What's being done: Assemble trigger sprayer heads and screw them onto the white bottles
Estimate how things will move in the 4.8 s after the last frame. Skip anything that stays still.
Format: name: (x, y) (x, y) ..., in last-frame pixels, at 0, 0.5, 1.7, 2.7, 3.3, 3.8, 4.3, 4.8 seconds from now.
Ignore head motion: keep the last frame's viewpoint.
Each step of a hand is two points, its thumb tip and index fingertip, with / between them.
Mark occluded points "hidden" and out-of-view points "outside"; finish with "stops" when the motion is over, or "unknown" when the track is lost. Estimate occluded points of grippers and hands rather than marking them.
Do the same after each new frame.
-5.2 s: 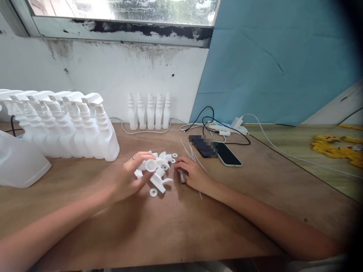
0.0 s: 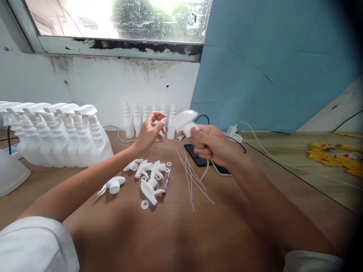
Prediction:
white trigger sprayer head: (185, 122) (149, 171) (136, 192) (139, 192) (139, 195) (138, 197) (137, 197) (134, 197)
small clear-handled screwdriver: (167, 181) hidden hidden (159, 204) (159, 202) (160, 200) (162, 196) (163, 195)
thin white dip tube: (206, 168) (198, 217) hidden hidden hidden hidden hidden hidden
left hand: (165, 120)/(165, 118) (152, 176)/(153, 164) (133, 177)/(142, 182) (137, 180)/(142, 185) (138, 183)/(140, 187) (138, 185)/(140, 190) stops
right hand: (190, 128)/(183, 136) (154, 165)/(164, 186) (167, 183)/(166, 184) (157, 210)/(158, 212) (156, 207)/(152, 207) (154, 206)/(152, 204) (156, 200)/(153, 199) (160, 199)/(155, 197)

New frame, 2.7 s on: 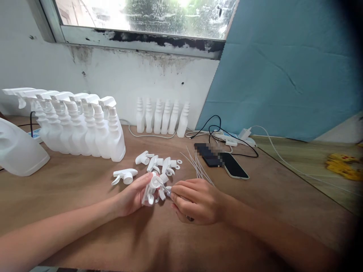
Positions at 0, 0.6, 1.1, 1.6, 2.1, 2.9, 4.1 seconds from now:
white trigger sprayer head: (153, 187) (152, 189) (151, 191) (150, 191) (148, 191) (150, 189) (143, 185)
small clear-handled screwdriver: (177, 199) (178, 197) (180, 196) (182, 193) (184, 191) (176, 174) (192, 174)
left hand: (154, 174)/(158, 180) (155, 177)/(157, 182) (155, 179)/(156, 185) (155, 178)/(157, 185) (155, 179)/(155, 186) (155, 175)/(157, 184) (148, 181)/(154, 174)
right hand: (176, 205)/(177, 207) (176, 202)/(173, 201) (176, 200)/(173, 198) (178, 195)/(176, 194) (182, 195)/(178, 192) (180, 168)/(180, 173) (189, 169)/(186, 171)

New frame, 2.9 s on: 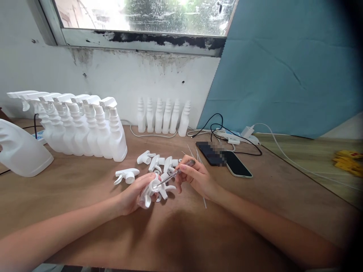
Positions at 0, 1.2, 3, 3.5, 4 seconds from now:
white plastic bottle: (23, 150) (23, 150) hidden hidden (127, 158)
white trigger sprayer head: (152, 188) (145, 184) (143, 182) stops
white trigger sprayer head: outside outside hidden hidden (167, 84)
small clear-handled screwdriver: (177, 172) (194, 172) (182, 174) stops
left hand: (157, 174)/(159, 183) (149, 180)/(156, 173) unknown
right hand: (181, 167)/(182, 171) (190, 168)/(188, 170) (188, 177)/(178, 174) (202, 159)/(196, 154) (199, 156)/(184, 126)

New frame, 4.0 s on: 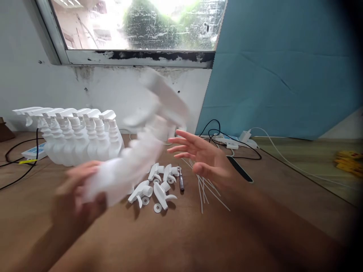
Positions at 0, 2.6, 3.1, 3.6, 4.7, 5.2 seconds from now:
white plastic bottle: (124, 170) (133, 124) stops
white trigger sprayer head: (161, 98) hidden hidden (310, 79) (167, 201) (165, 208)
thin white dip tube: hidden hidden hidden (276, 151) (205, 178) hidden
left hand: (104, 184)/(96, 165) (134, 124)/(129, 123) (132, 126)/(128, 126) (156, 115)/(152, 112) (163, 186)/(170, 192) (165, 190)/(173, 202)

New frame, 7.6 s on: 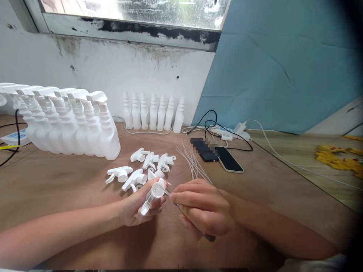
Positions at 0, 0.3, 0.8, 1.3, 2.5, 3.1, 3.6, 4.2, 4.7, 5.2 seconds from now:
white trigger sprayer head: (155, 193) (155, 195) (154, 200) (155, 196) (157, 198) (155, 196) (154, 195) (157, 201) (153, 168) (138, 158)
small clear-handled screwdriver: (191, 208) (191, 201) (186, 223) (184, 197) (177, 177) (182, 168) (177, 170) (182, 151) (181, 172) (179, 181)
left hand: (160, 178)/(164, 190) (161, 179)/(161, 196) (161, 179)/(164, 194) (161, 179)/(161, 200) (162, 180)/(165, 197) (161, 180)/(165, 195) (161, 179)/(164, 194) (165, 183)/(166, 201) (155, 171)/(157, 165) (141, 157)/(143, 151)

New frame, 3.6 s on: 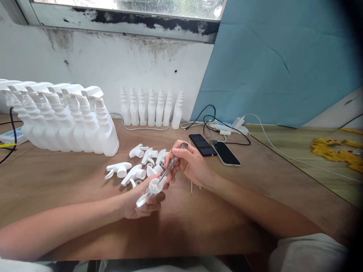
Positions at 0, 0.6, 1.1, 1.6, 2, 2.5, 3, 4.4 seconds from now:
white plastic bottle: (107, 131) (107, 131) (107, 131) (107, 131) (107, 131) (107, 131) (107, 131) (158, 130)
white trigger sprayer head: (153, 189) (155, 194) (150, 163) (136, 153) (136, 157) (137, 156) (133, 161) (133, 161)
white trigger sprayer head: (93, 92) (93, 92) (93, 92) (93, 92) (93, 92) (93, 92) (93, 92) (189, 98)
small clear-handled screwdriver: (173, 162) (179, 144) (178, 166) (176, 175) (172, 172) stops
left hand: (160, 173)/(163, 188) (163, 177)/(164, 194) (153, 165)/(155, 160) (140, 152)/(141, 147) (141, 156)/(138, 155) (141, 153)/(139, 153) (127, 135)/(124, 131) (130, 151)/(155, 142)
right hand: (174, 150)/(177, 154) (183, 134)/(184, 140) (176, 165)/(175, 166) (181, 173)/(176, 178) (163, 160)/(157, 164) (159, 160)/(155, 161) (169, 150)/(168, 154) (179, 128)/(179, 109)

